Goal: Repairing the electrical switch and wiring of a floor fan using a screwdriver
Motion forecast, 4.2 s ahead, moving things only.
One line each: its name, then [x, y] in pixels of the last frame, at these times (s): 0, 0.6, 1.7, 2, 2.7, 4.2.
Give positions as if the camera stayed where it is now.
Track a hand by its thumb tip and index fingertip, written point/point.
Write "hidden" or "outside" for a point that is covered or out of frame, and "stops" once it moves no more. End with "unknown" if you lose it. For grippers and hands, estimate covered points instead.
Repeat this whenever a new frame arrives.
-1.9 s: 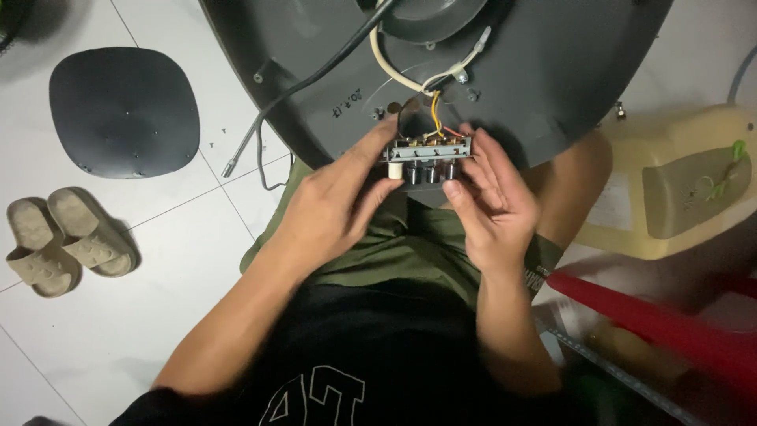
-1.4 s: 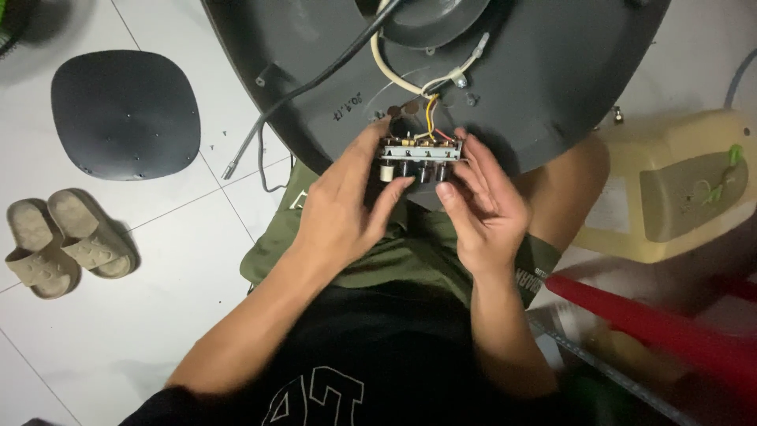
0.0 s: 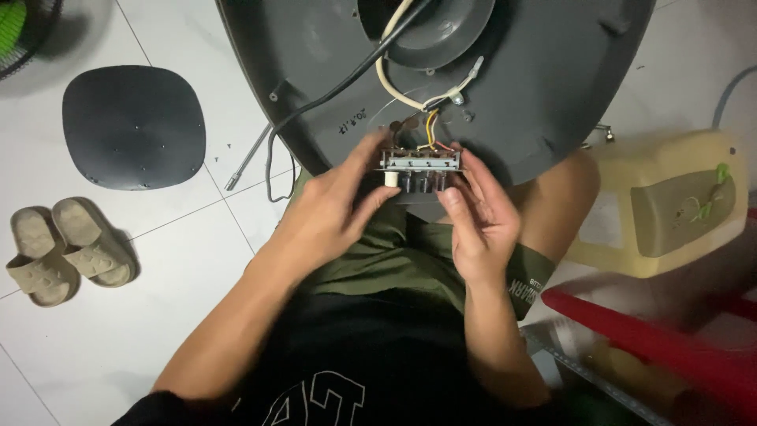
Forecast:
left hand: [391, 194]/[379, 130] [404, 186]/[382, 134] [397, 204]/[386, 143] [399, 206]/[386, 133] [402, 185]/[384, 134] [393, 187]/[387, 144]

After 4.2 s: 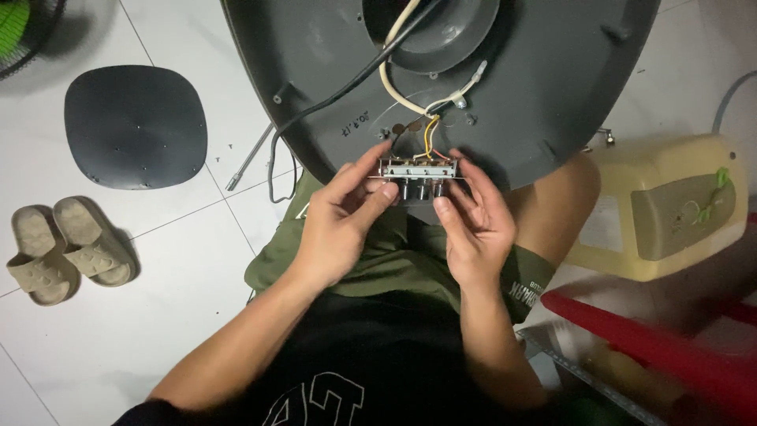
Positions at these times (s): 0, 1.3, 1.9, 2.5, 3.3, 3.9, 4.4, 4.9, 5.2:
push-button fan switch assembly: [421, 172] [419, 167] [418, 165] [410, 165] [403, 162] [420, 168] [414, 174] [414, 168] [424, 160]
left hand: [391, 190]/[385, 148] [371, 182]/[385, 159] [374, 180]/[391, 166] [373, 177]/[404, 175] [383, 182]/[377, 145] [392, 190]/[384, 156] [378, 186]/[382, 160] [375, 185]/[364, 137] [383, 169]/[384, 151]
right hand: [438, 201]/[466, 160] [441, 174]/[446, 142] [436, 174]/[446, 141] [413, 187]/[424, 143] [430, 177]/[433, 173] [416, 190]/[432, 154] [442, 202]/[447, 157] [446, 192]/[462, 156] [451, 180]/[477, 154]

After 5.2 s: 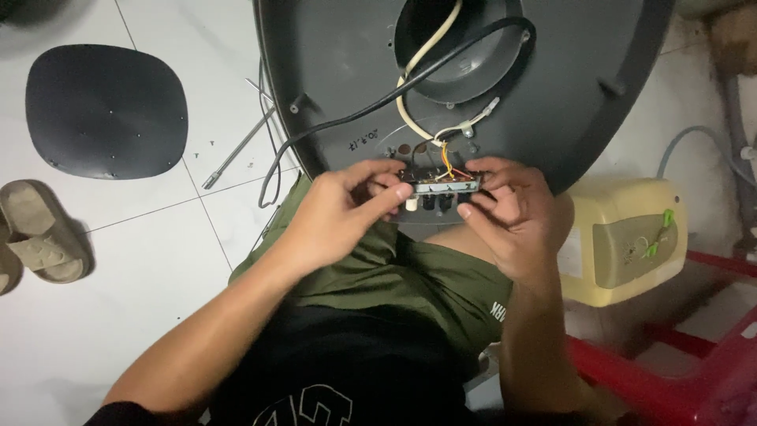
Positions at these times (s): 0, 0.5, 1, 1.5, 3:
push-button fan switch assembly: [441, 188] [437, 170] [439, 161] [434, 161] [431, 166]
left hand: [406, 193]/[402, 174] [407, 188]/[407, 150] [399, 176]/[403, 144] [400, 169]/[404, 143] [394, 172]/[399, 150]
right hand: [461, 208]/[489, 188] [464, 187]/[477, 155] [471, 168]/[470, 141] [469, 165]/[466, 145] [464, 173]/[464, 152]

